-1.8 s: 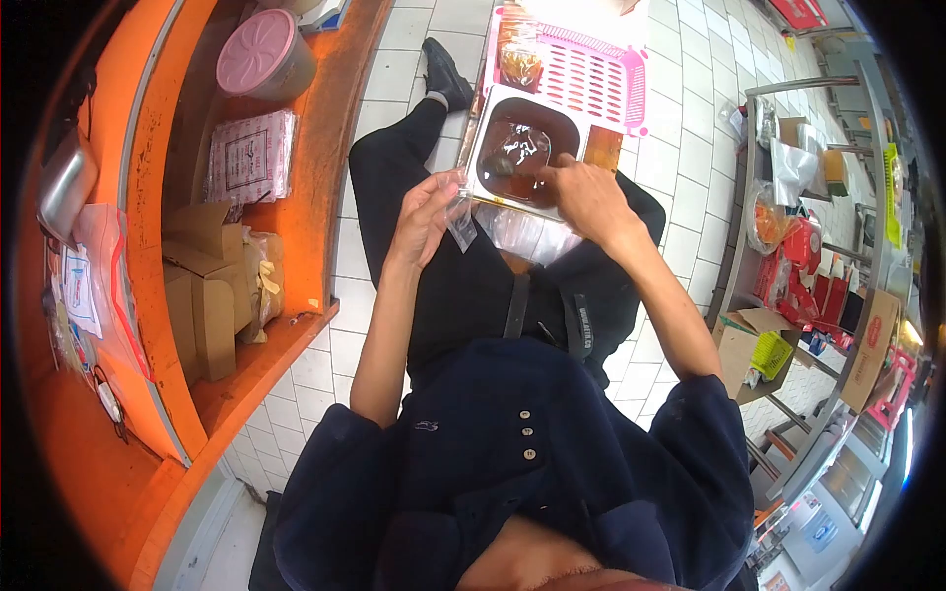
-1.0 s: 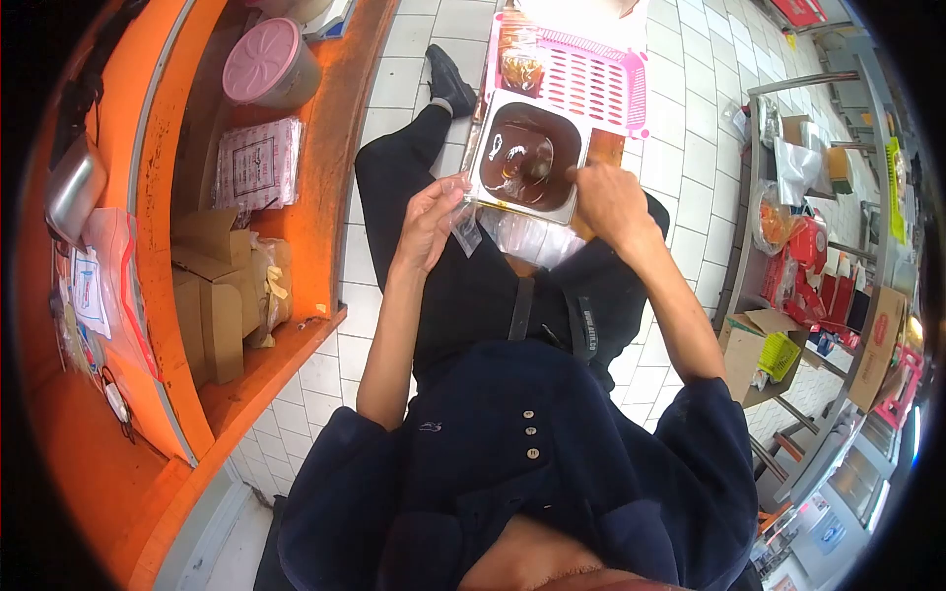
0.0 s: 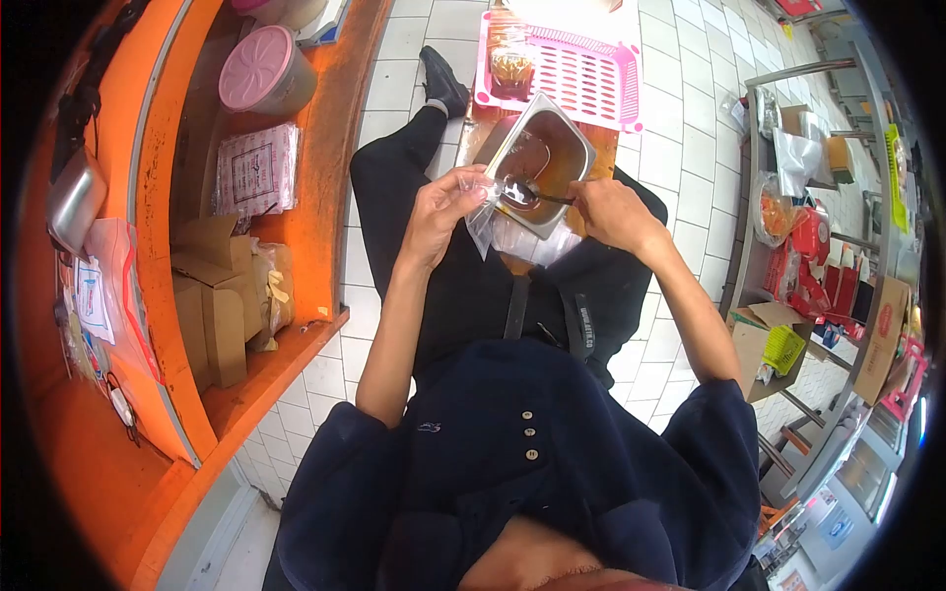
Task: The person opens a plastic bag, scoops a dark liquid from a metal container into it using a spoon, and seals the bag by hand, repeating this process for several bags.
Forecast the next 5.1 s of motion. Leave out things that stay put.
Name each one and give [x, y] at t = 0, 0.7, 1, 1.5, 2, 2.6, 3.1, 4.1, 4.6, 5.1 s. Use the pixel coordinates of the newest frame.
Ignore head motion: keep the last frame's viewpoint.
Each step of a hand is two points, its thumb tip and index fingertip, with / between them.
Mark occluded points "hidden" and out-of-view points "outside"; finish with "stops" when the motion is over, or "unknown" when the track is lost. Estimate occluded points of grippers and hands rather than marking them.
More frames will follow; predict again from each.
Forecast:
small dark ladle spoon: [550, 198] [554, 196] [566, 184] [589, 161] [598, 163] [594, 164] [590, 165] [597, 175] [598, 163] [600, 147]
small clear plastic bag: [480, 219] [462, 212] [456, 211] [472, 166] [492, 160] [523, 167] [529, 165] [534, 163] [534, 163] [501, 154]
left hand: [481, 192]/[489, 183] [463, 191]/[467, 174] [465, 198]/[459, 178] [490, 176]/[471, 132] [510, 177]/[493, 132] [554, 194]/[532, 147] [552, 197]/[534, 143] [556, 186]/[549, 135] [552, 186]/[543, 134] [515, 176]/[506, 131]
right hand: [589, 205]/[580, 193] [582, 214]/[578, 219] [598, 207]/[589, 207] [626, 192]/[613, 186] [638, 192]/[626, 186] [641, 188]/[625, 184] [640, 191]/[625, 184] [640, 198]/[629, 183] [641, 186]/[630, 177] [645, 169]/[636, 166]

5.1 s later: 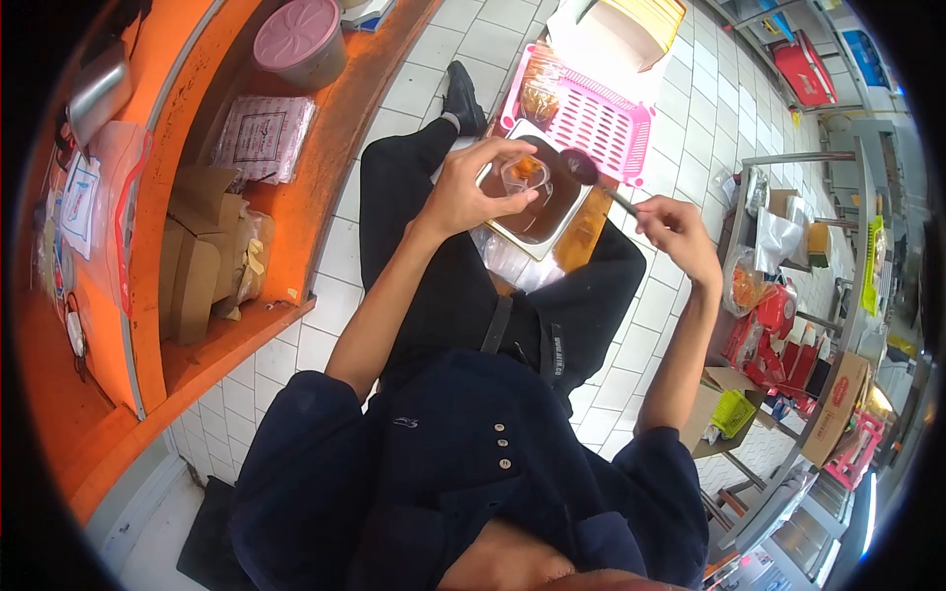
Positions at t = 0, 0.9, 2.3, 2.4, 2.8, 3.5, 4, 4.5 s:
small dark ladle spoon: [609, 191] [564, 230] stops
small clear plastic bag: [525, 176] [540, 190] [532, 209] [532, 208] [542, 216] [559, 97] [541, 103] [541, 103]
left hand: [533, 198]/[535, 157] [527, 186]/[527, 171] [532, 201]/[533, 192] [530, 198]/[532, 190] [541, 207]/[543, 198] [456, 175]/[455, 171] [434, 189]/[437, 205] [447, 200]/[448, 214]
right hand: [643, 219]/[635, 215] [568, 184]/[566, 174] [545, 206]/[553, 200] [550, 203]/[559, 198] [564, 213]/[567, 207] [581, 87]/[575, 85] [587, 231]/[594, 227] [562, 256]/[570, 249]

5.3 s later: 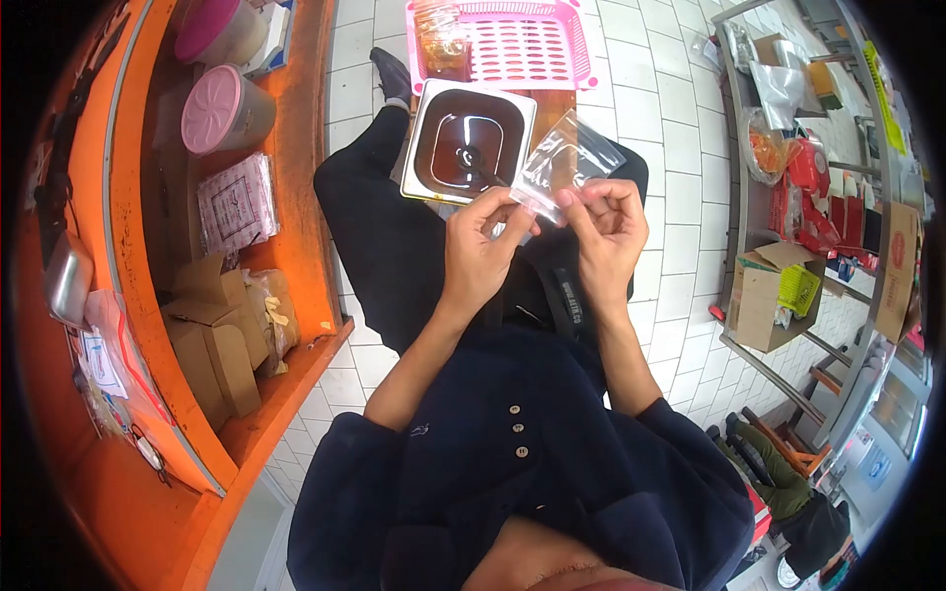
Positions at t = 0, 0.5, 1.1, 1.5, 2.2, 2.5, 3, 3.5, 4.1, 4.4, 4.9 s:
small dark ladle spoon: [486, 174] [486, 174] [486, 174] [486, 174] [486, 174] [472, 172] [469, 179] [463, 144] [472, 145] [488, 152] [466, 149]
small clear plastic bag: [563, 165] [514, 207] [501, 207] [508, 231] [442, 228] [381, 218] [399, 209] [397, 214] stops
left hand: [534, 209]/[539, 202] [518, 208]/[519, 208] [515, 233]/[500, 237] [513, 215]/[510, 197] [457, 245]/[440, 201] [369, 189]/[381, 174] [382, 174]/[407, 164] [388, 177]/[411, 166] [388, 179]/[411, 177] stops
right hand: [571, 196]/[592, 191] [532, 240]/[545, 204] [525, 229]/[541, 232] [531, 234]/[567, 241] [495, 210]/[517, 195] [508, 190]/[516, 176] [522, 181]/[504, 175] [526, 157]/[505, 145] [536, 162]/[518, 149] [545, 158]/[533, 149] [525, 158]/[508, 149]

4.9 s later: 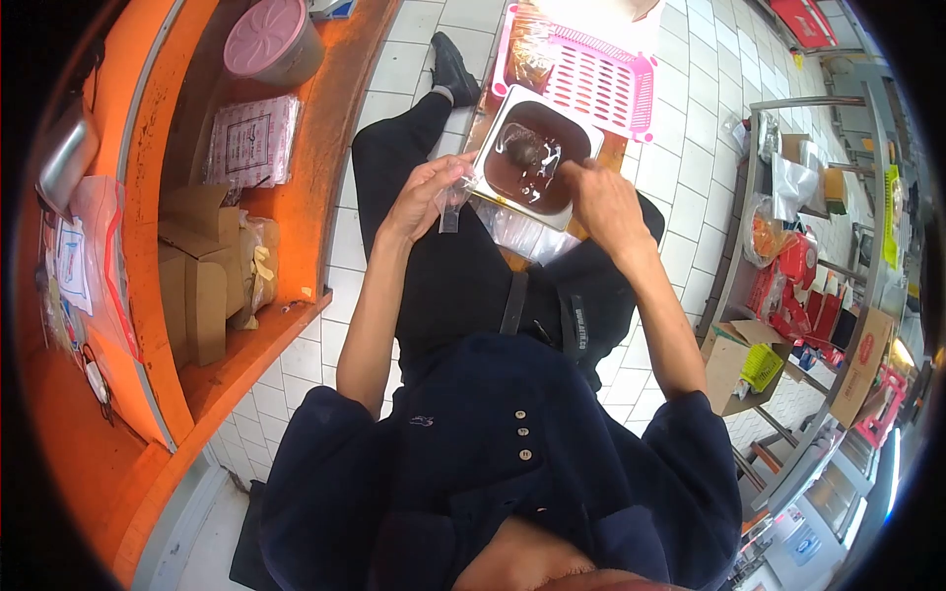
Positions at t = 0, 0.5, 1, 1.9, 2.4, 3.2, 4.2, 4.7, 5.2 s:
square metal container: [535, 157] [543, 165] [560, 173] [552, 174] [535, 159] stops
small dark ladle spoon: [550, 164] [576, 170] [579, 196] [575, 204] [598, 193] [587, 183] [609, 176] stops
small clear plastic bag: [452, 204] [464, 210] [491, 217] [484, 219] [466, 202] [489, 153] [537, 164] [545, 166] [549, 169]
left hand: [460, 166]/[475, 174] [486, 175]/[496, 176] [515, 193]/[516, 191] [507, 200]/[505, 191] [488, 190]/[478, 169] [512, 173]/[494, 123] [556, 194]/[547, 152] [559, 197]/[551, 144] [558, 192]/[561, 146]
right hand: [584, 188]/[570, 174] [614, 195]/[605, 176] [598, 216]/[598, 206] [596, 225]/[586, 226] [616, 216]/[607, 211] [613, 206]/[604, 202] [635, 195]/[624, 190] [634, 200]/[625, 191] [642, 202]/[633, 190]

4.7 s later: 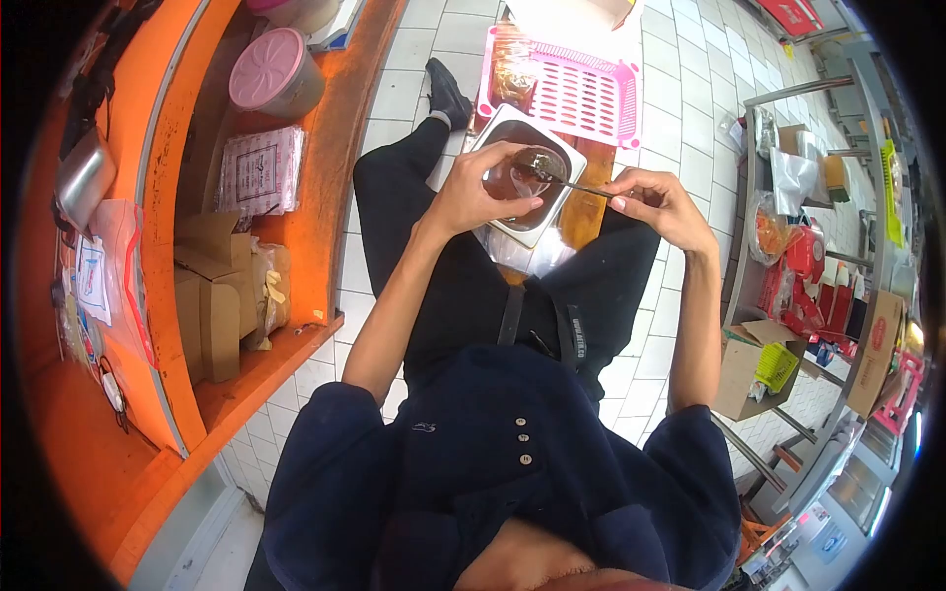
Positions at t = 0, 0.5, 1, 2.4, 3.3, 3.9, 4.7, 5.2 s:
small dark ladle spoon: [575, 185] [581, 186] [582, 189] hidden [566, 153] stops
small clear plastic bag: [525, 179] [530, 180] [529, 180] [496, 179] [517, 198] [545, 105] [512, 82] [512, 82]
left hand: [540, 206]/[530, 157] [538, 202]/[538, 158] [540, 199]/[540, 150] [519, 192]/[507, 143] [505, 188]/[502, 179] [504, 172]/[502, 152] [430, 179]/[440, 179] [465, 197]/[471, 197]
right hand: [614, 203]/[605, 195] [621, 204]/[612, 194] [615, 206]/[607, 196] [516, 183]/[520, 171] [541, 189]/[546, 182] [574, 95]/[566, 87] [592, 187]/[605, 194] [572, 234]/[573, 230]

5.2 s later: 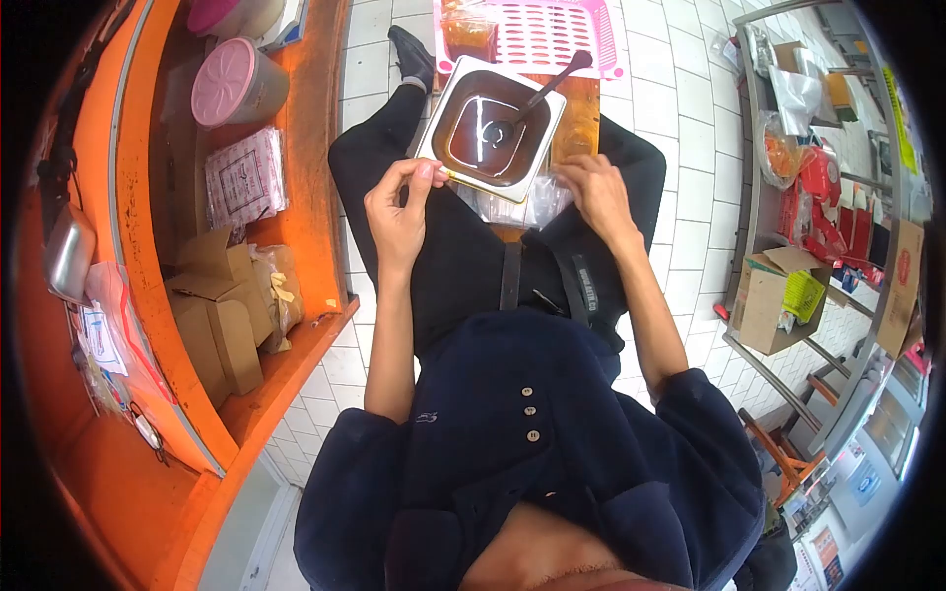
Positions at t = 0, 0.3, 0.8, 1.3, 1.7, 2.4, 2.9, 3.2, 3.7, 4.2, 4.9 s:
small dark ladle spoon: [540, 96] [540, 96] [540, 96] [540, 96] [540, 96] [540, 96] [527, 106] [525, 111] [503, 141] [510, 116] [503, 148]
small clear plastic bag: [544, 201] [547, 239] [544, 201] [545, 203] [538, 207] [530, 240] [391, 194] [421, 188] [419, 187] [428, 190] [426, 191]
left hand: [430, 165]/[439, 164] [561, 236]/[553, 201] [552, 232]/[531, 217] [543, 228]/[533, 225] [539, 217]/[520, 212] [545, 274]/[539, 214] [376, 174]/[379, 158] [394, 164]/[418, 150] [397, 163]/[422, 144] stops
right hand: [564, 180]/[565, 175] [560, 223]/[558, 209] [562, 230]/[565, 223] [549, 234]/[556, 245] [557, 230]/[578, 234] [540, 255]/[540, 229] [544, 82]/[554, 61] [558, 122]/[553, 107] [544, 136]/[534, 131] [553, 131]/[537, 123] [545, 155]/[536, 150]

